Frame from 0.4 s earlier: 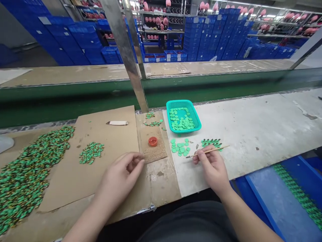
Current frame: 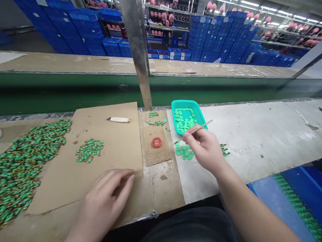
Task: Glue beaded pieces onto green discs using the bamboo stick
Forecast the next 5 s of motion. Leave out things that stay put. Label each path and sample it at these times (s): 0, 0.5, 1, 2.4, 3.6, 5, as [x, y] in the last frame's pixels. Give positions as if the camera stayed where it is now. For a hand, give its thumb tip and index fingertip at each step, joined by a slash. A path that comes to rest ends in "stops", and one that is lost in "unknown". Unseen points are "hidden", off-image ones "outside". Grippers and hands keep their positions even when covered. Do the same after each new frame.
thin bamboo stick: [193, 132] [186, 118] [230, 132] [165, 129] [178, 148] [182, 163]
left hand: [134, 178]/[133, 177] [127, 158]/[127, 159] [177, 154]/[177, 157] [160, 188]/[164, 179] [161, 192]/[166, 180] [165, 204]/[168, 188]
right hand: [185, 133]/[187, 141] [179, 121]/[181, 128] [213, 132]/[213, 139] [156, 133]/[163, 142] [167, 152]/[168, 158] [171, 164]/[169, 164]

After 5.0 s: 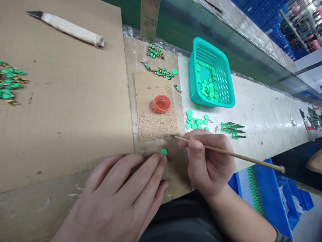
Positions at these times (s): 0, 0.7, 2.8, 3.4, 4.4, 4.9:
thin bamboo stick: [229, 153] [224, 161] [219, 151] [245, 149] [220, 192] [227, 195]
right hand: [187, 145]/[188, 147] [182, 157]/[184, 167] [176, 154]/[180, 158] [197, 146]/[199, 147] [203, 180]/[194, 179] [209, 178]/[202, 182]

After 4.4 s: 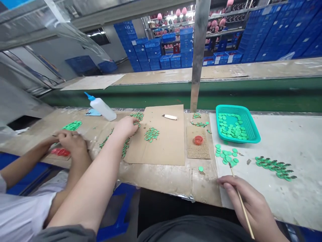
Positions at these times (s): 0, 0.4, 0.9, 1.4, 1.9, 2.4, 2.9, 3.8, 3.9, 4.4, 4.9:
thin bamboo stick: [241, 200] [244, 201] [243, 202] [243, 200] [222, 183] [260, 190] [242, 191] [215, 174] [214, 174] [211, 170] [226, 170]
green and gold beaded piece: hidden hidden hidden hidden [194, 169] [226, 172] [213, 180] [190, 163] [192, 164] [195, 163] [201, 166]
left hand: [141, 124]/[137, 122] [142, 128]/[139, 124] [141, 126]/[137, 123] [144, 124]/[140, 121] [191, 173]/[193, 171] unknown
right hand: [225, 186]/[219, 184] [228, 183]/[223, 185] [227, 184]/[223, 188] [228, 184]/[223, 187] [198, 175]/[200, 173] [229, 172]/[234, 175] [216, 180]/[218, 181] [207, 171]/[205, 172] [206, 170]/[205, 172] [209, 170]/[203, 170] [225, 177]/[214, 161]

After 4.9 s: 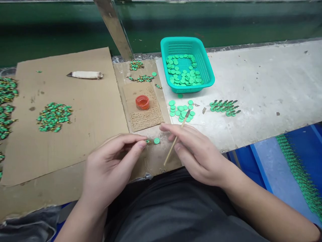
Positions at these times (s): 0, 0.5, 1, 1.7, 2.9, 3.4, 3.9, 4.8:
thin bamboo stick: [177, 138] [186, 126] [183, 131] [172, 129] [171, 122] [168, 121] [181, 119] [229, 152]
small green disc: [157, 141] [157, 141] [157, 141] hidden [158, 140] [157, 141] [156, 140] [190, 131]
green and gold beaded piece: [148, 142] [155, 140] [156, 140] hidden [157, 141] [156, 141] [155, 140] [192, 129]
left hand: [143, 143]/[144, 142] [150, 141]/[152, 141] [153, 142]/[155, 141] [155, 142]/[157, 141] [153, 143]/[157, 141] [153, 143]/[156, 143] [150, 141]/[153, 140] [193, 128]/[185, 130]
right hand: [177, 146]/[158, 133] [180, 133]/[176, 127] [179, 141]/[180, 147] [160, 138]/[160, 145] [160, 134]/[162, 142] [156, 135]/[159, 142] [166, 129]/[170, 135] [219, 156]/[215, 161]

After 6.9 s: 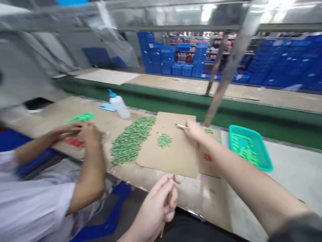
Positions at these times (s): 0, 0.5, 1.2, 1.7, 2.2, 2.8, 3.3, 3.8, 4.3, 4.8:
thin bamboo stick: [168, 207] [171, 185] [172, 184] [177, 187] [177, 188] [175, 188] [174, 188] stops
knife with white wrapped handle: [184, 127] [185, 144] [190, 190] [193, 185] [192, 190] [190, 194] [195, 187] [190, 193] [192, 195] [199, 188]
left hand: [175, 179]/[178, 184] [169, 182]/[174, 194] [173, 183]/[171, 200] [177, 186]/[175, 206] [176, 188]/[175, 208] [176, 187]/[170, 211] [175, 187]/[170, 208] [174, 188]/[169, 209] stops

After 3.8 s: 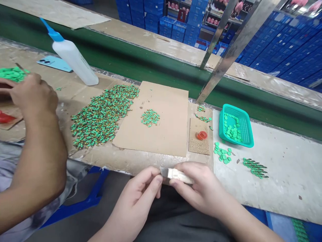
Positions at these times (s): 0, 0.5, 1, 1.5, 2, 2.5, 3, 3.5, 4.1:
knife with white wrapped handle: [178, 175] [180, 177] [188, 169] [179, 179] [179, 180] [180, 178] [178, 181] stops
right hand: [173, 179]/[175, 181] [173, 181]/[176, 184] [177, 174]/[180, 178] [171, 184]/[175, 189] [172, 185]/[176, 190] [176, 178]/[179, 182] [171, 185]/[175, 190] stops

